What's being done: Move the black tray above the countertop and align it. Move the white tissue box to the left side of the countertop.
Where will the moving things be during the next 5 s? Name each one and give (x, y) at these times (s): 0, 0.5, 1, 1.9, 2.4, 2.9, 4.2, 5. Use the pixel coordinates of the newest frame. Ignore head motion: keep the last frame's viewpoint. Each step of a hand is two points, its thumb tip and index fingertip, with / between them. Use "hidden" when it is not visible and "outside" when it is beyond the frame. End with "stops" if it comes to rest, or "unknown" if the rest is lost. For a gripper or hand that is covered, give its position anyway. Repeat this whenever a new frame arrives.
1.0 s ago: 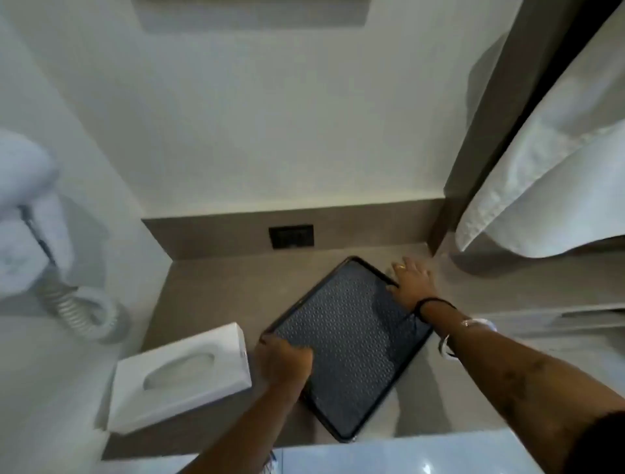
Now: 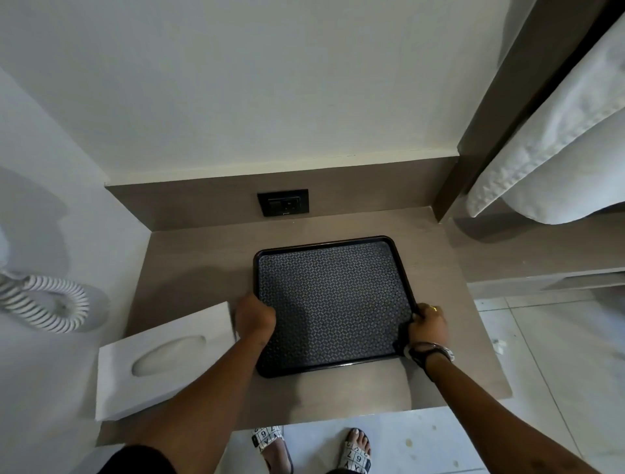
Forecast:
black textured tray: (334, 304) (333, 300) (332, 296) (324, 264) stops
white tissue box: (168, 359) (168, 359) (168, 359) (168, 359) (168, 359) (175, 351) (151, 286) (143, 269)
left hand: (265, 309)/(266, 311) (325, 340)/(293, 313) (319, 376)/(298, 338) (310, 328)/(290, 300) (227, 369)/(204, 295) (199, 380)/(186, 305) (201, 316)/(165, 283) (202, 274)/(166, 240)
right hand: (418, 322)/(415, 312) (359, 357)/(376, 317) (341, 376)/(359, 333) (333, 329)/(347, 296) (284, 396)/(285, 350) (277, 403)/(279, 351) (279, 401)/(278, 352) (277, 395)/(277, 349)

